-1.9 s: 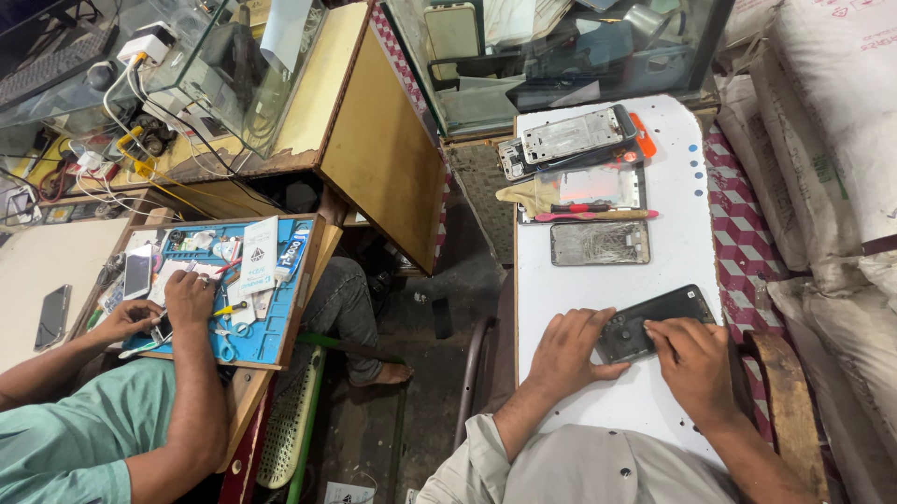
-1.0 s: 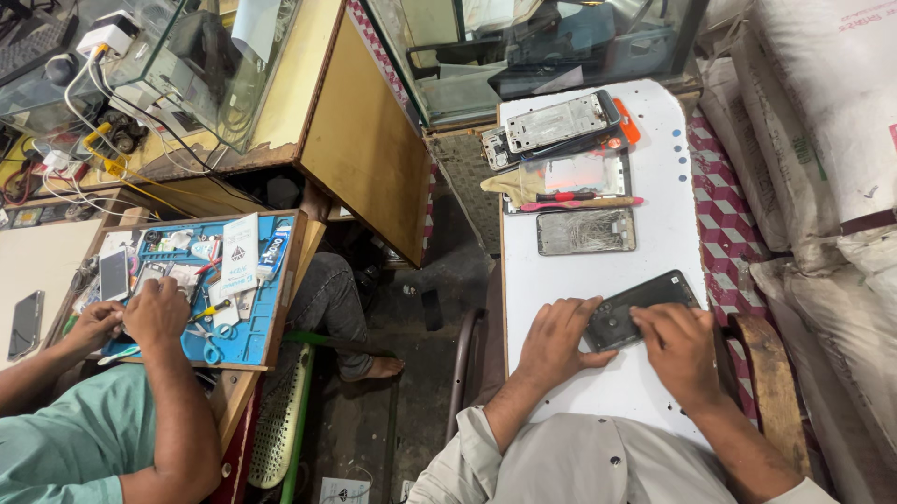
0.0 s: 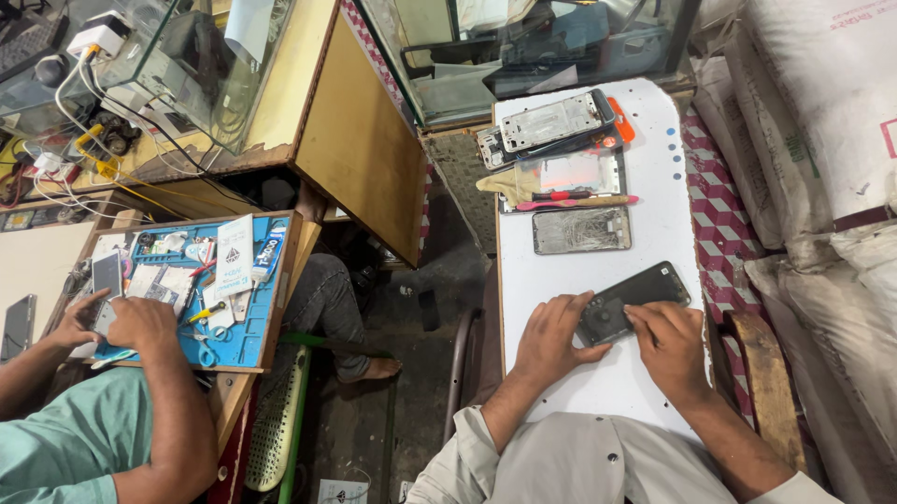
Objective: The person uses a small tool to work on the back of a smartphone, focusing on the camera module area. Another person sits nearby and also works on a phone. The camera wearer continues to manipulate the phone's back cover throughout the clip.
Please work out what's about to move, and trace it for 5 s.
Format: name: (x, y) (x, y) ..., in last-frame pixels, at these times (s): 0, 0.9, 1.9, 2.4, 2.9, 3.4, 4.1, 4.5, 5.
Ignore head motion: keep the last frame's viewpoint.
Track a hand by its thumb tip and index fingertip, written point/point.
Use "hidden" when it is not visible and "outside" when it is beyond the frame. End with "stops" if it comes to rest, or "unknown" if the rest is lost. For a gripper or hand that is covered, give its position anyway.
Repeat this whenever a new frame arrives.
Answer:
right hand: (629, 319)/(626, 311) (615, 330)/(612, 319) (616, 328)/(615, 317) (624, 325)/(619, 318) (619, 331)/(612, 324) (607, 337)/(605, 330) (604, 340)/(602, 331) (604, 335)/(603, 326) (598, 335)/(598, 328)

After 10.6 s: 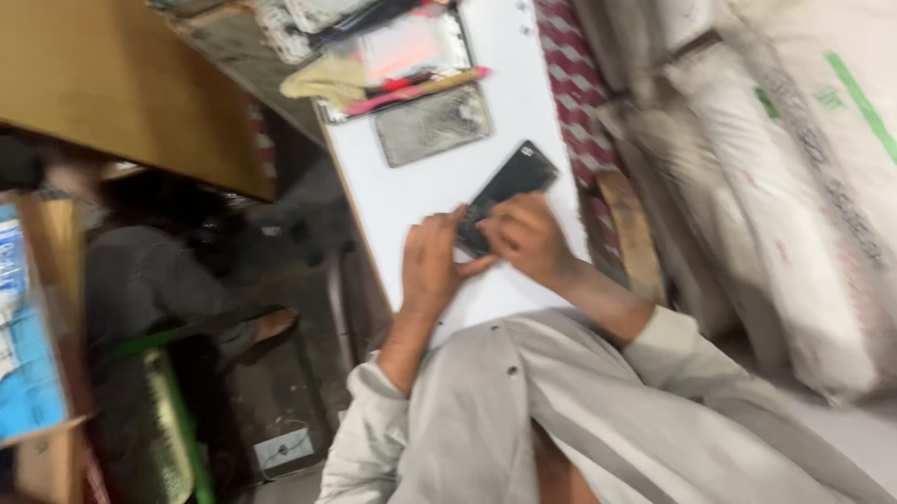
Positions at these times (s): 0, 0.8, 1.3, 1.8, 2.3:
black smartphone: (505, 197) (510, 202) (518, 206) stops
small thin pry tool: hidden (489, 231) (515, 240) (528, 220) hidden
right hand: (486, 234)/(489, 230) (486, 235)/(489, 233) (505, 238)/(502, 228) (523, 219)/(520, 210) (510, 242)/(504, 235)

